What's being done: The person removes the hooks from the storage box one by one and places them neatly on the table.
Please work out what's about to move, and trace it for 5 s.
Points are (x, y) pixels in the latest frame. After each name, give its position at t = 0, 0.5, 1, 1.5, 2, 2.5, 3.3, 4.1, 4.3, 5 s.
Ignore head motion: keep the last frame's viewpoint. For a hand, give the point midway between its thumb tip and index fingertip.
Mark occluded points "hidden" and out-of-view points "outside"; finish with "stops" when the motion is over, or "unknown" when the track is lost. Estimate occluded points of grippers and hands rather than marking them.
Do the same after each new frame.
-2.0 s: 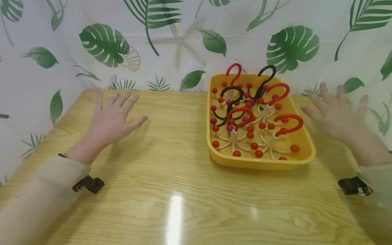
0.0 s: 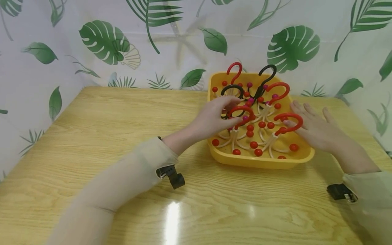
red and cream multi-prong hook: (235, 132) (234, 132) (237, 130) (240, 121) (210, 112) (179, 98) (184, 89) (190, 87) stops
left hand: (245, 112) (250, 115) (253, 111) (256, 98) (224, 83) (190, 73) (194, 69) (201, 71) (202, 71) (244, 62)

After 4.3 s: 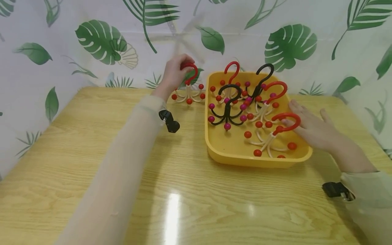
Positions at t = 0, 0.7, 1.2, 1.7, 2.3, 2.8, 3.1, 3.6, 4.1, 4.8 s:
red and cream multi-prong hook: (271, 136) (271, 136) (271, 136) (271, 136) (271, 138) (270, 137) (271, 133) (268, 125) (234, 115) (182, 103)
left hand: (200, 70) (241, 61) (273, 109) (280, 118) (282, 123) (285, 122) (288, 117) (284, 99) (250, 87) (193, 79)

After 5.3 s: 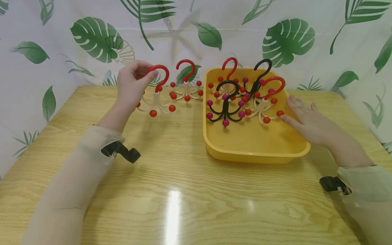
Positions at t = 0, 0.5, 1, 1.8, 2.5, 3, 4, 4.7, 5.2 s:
red and cream multi-prong hook: (156, 96) (147, 84) stops
left hand: (166, 74) (155, 65) (155, 64) (157, 66) (155, 69) (151, 63) (219, 73) (232, 90) (235, 89)

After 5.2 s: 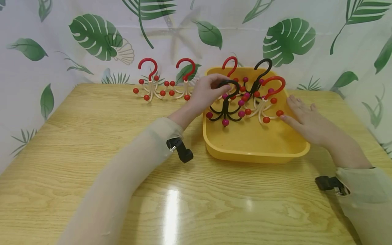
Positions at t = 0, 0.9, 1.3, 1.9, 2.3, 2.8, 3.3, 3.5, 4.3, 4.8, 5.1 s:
black multi-prong hook with pink tips: (225, 103) (225, 95) (214, 94) (187, 93) (171, 97) (157, 103) (149, 105) (149, 107) stops
left hand: (235, 88) (236, 73) (227, 67) (199, 66) (181, 72) (167, 80) (159, 84) (158, 86) (154, 89) (156, 91) (155, 83)

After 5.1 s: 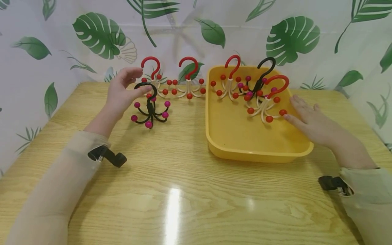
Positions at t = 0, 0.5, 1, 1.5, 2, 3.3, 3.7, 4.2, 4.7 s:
left hand: (157, 82) (177, 77) (212, 84) (237, 88) (261, 87) (275, 85) (275, 88) (286, 83) (281, 75)

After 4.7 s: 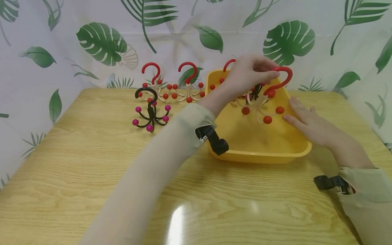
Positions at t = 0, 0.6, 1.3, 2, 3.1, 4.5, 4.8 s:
red and cream multi-prong hook: (263, 97) (226, 89) (189, 92) (183, 101) (181, 109) (187, 113) (188, 113)
left hand: (277, 78) (238, 63) (198, 68) (189, 80) (186, 90) (190, 95) (191, 94)

